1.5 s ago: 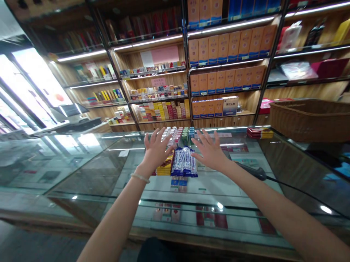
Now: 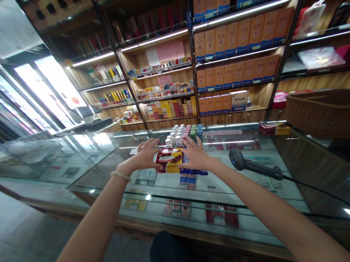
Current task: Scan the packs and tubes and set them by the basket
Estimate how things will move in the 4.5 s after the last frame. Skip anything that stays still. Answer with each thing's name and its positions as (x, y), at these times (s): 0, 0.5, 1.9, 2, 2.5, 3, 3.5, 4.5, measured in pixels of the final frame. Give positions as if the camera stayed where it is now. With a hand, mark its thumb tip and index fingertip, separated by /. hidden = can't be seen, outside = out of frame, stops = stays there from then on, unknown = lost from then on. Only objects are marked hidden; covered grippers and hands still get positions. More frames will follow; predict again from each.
red and yellow flat pack: (170, 157) (189, 145) (236, 130) (236, 130) (240, 133) (241, 133) (245, 138) (243, 131)
left hand: (161, 168)/(162, 154) (181, 156)/(177, 141) (223, 138)/(221, 125) (223, 137)/(222, 124) (232, 139)/(233, 125) (234, 139)/(235, 124) (244, 143)/(241, 128) (235, 142)/(234, 123)
right hand: (178, 166)/(180, 152) (198, 153)/(200, 138) (244, 138)/(245, 124) (243, 138)/(245, 123) (241, 141)/(242, 126) (248, 138)/(247, 120) (244, 141)/(243, 126) (247, 138)/(248, 125)

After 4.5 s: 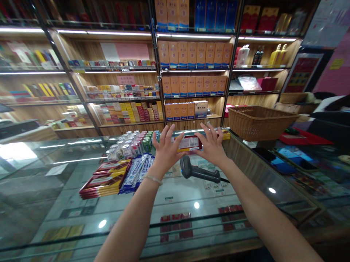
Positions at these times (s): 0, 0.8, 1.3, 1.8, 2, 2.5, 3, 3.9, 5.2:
red and yellow flat pack: (188, 143) (187, 144) (183, 142) (181, 143) (181, 143) (180, 143) stops
black handheld barcode scanner: (197, 172) (197, 172) (197, 172) (190, 169) (191, 168) (201, 157) (202, 159) (195, 154) (195, 170)
left hand: (185, 153)/(183, 134) (182, 152)/(183, 138) (177, 149)/(176, 136) (177, 151)/(175, 138) (176, 151)/(175, 138) (175, 151)/(175, 138) (175, 152)/(173, 138) (174, 149)/(171, 137) (174, 149)/(171, 137)
right hand: (196, 149)/(196, 136) (196, 150)/(194, 135) (191, 174)/(193, 148) (192, 177)/(194, 166) (196, 175)/(195, 167) (204, 167)/(203, 161) (204, 170)/(203, 159) (198, 162)/(198, 153) (188, 149)/(189, 140)

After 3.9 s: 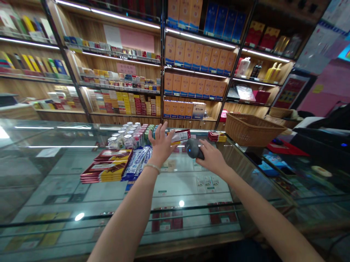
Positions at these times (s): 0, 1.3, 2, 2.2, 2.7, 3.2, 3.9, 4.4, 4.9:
red and yellow flat pack: (180, 137) (180, 138) (187, 140) (186, 140) (187, 141) (188, 139) (190, 141) (190, 139) (188, 137)
black handheld barcode scanner: (196, 151) (193, 166) stops
left hand: (175, 144)/(175, 133) (175, 144)/(175, 133) (180, 146)/(181, 133) (179, 147)/(180, 133) (183, 148)/(187, 132) (187, 145)/(187, 130) (191, 150)/(187, 133) (184, 146)/(182, 128) (182, 144)/(179, 130)
right hand: (198, 159)/(198, 151) (189, 145)/(191, 138) (196, 145)/(197, 133) (193, 148)/(194, 134) (190, 149)/(193, 134) (198, 144)/(200, 128) (195, 147)/(198, 135) (199, 147)/(201, 136) (200, 142)/(202, 135)

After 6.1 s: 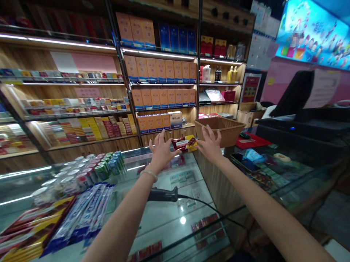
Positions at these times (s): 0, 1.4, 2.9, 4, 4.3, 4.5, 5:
left hand: (178, 151)/(172, 141) (183, 146)/(178, 142) (183, 151)/(181, 144) (157, 152)/(153, 140) (140, 157)/(134, 144) (131, 163)/(126, 151) (115, 178)/(113, 163)
right hand: (196, 145)/(196, 141) (196, 143)/(194, 141) (194, 149)/(193, 142) (171, 150)/(169, 139) (157, 154)/(157, 142) (154, 157)/(153, 144) (146, 169)/(147, 156)

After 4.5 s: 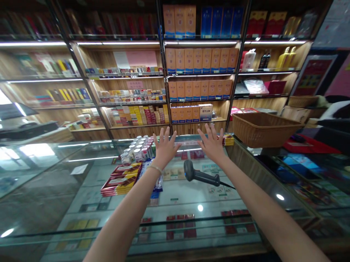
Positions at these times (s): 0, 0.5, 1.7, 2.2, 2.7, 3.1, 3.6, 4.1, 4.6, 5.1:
red and yellow flat pack: (119, 183) (119, 183) (119, 183) (119, 183) (119, 183) (119, 183) (130, 186) (130, 186) (129, 183) (149, 163)
left hand: (180, 143)/(176, 133) (170, 152)/(167, 141) (163, 155)/(161, 144) (146, 160)/(146, 148) (112, 178)/(111, 166) (117, 190)/(111, 177) (117, 196)/(112, 184) (113, 199)/(111, 184) (111, 198)/(107, 181) (137, 175)/(128, 161)
right hand: (198, 141)/(198, 130) (192, 150)/(192, 139) (187, 153)/(187, 144) (166, 158)/(169, 148) (135, 183)/(144, 168) (127, 192)/(141, 175) (127, 195)/(139, 178) (128, 196)/(139, 179) (131, 195)/(139, 177) (155, 172)/(158, 158)

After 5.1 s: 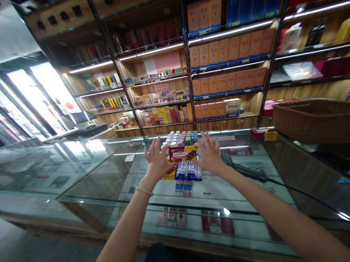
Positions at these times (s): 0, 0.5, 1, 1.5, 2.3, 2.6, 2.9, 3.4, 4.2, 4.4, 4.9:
red and yellow flat pack: (183, 154) (216, 140) (230, 136) (234, 133) (231, 136) (242, 141) (244, 143) (236, 138) (236, 138) (233, 137) (221, 137)
left hand: (177, 161)/(169, 148) (205, 150)/(199, 137) (216, 144)/(211, 133) (218, 144)/(213, 128) (222, 144)/(221, 132) (231, 149)/(231, 134) (234, 152)/(236, 136) (231, 151)/(223, 134) (221, 149)/(222, 133) (220, 147)/(219, 134) (213, 145)/(212, 134)
right hand: (193, 159)/(195, 146) (222, 148)/(224, 136) (235, 142)/(236, 131) (237, 143)/(241, 130) (236, 145)/(237, 128) (235, 149)/(233, 132) (232, 150)/(230, 136) (236, 146)/(237, 132) (237, 146)/(237, 133) (236, 144)/(234, 131) (228, 173)/(231, 151)

